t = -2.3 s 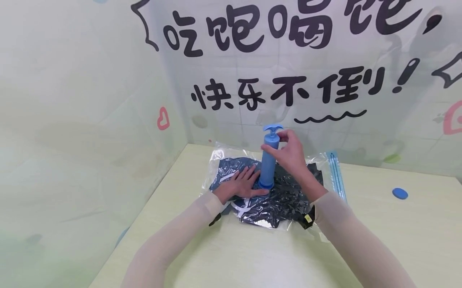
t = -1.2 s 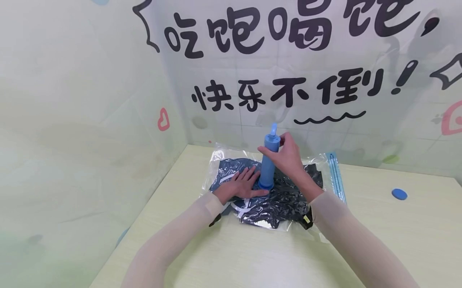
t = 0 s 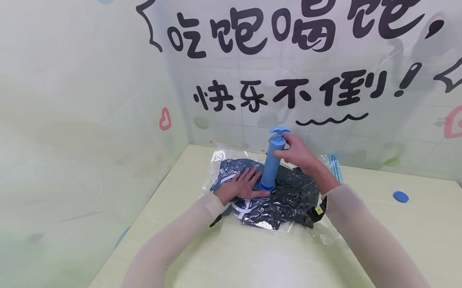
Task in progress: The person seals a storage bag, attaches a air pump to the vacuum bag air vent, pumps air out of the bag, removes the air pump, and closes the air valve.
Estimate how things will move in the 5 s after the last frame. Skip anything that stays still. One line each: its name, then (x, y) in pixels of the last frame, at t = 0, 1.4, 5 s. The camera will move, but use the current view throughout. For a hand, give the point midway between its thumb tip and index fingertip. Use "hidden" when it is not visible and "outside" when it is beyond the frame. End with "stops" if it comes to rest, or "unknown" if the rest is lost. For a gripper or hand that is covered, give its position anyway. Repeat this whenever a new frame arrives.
blue hand air pump: (273, 161) (284, 149) (380, 211)
right hand: (267, 147) (275, 132) unknown

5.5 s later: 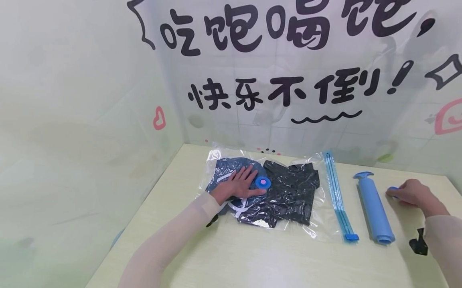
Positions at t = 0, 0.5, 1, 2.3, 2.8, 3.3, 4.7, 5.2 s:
round blue valve cap: hidden hidden (360, 157) (270, 175) (265, 178) (262, 182) stops

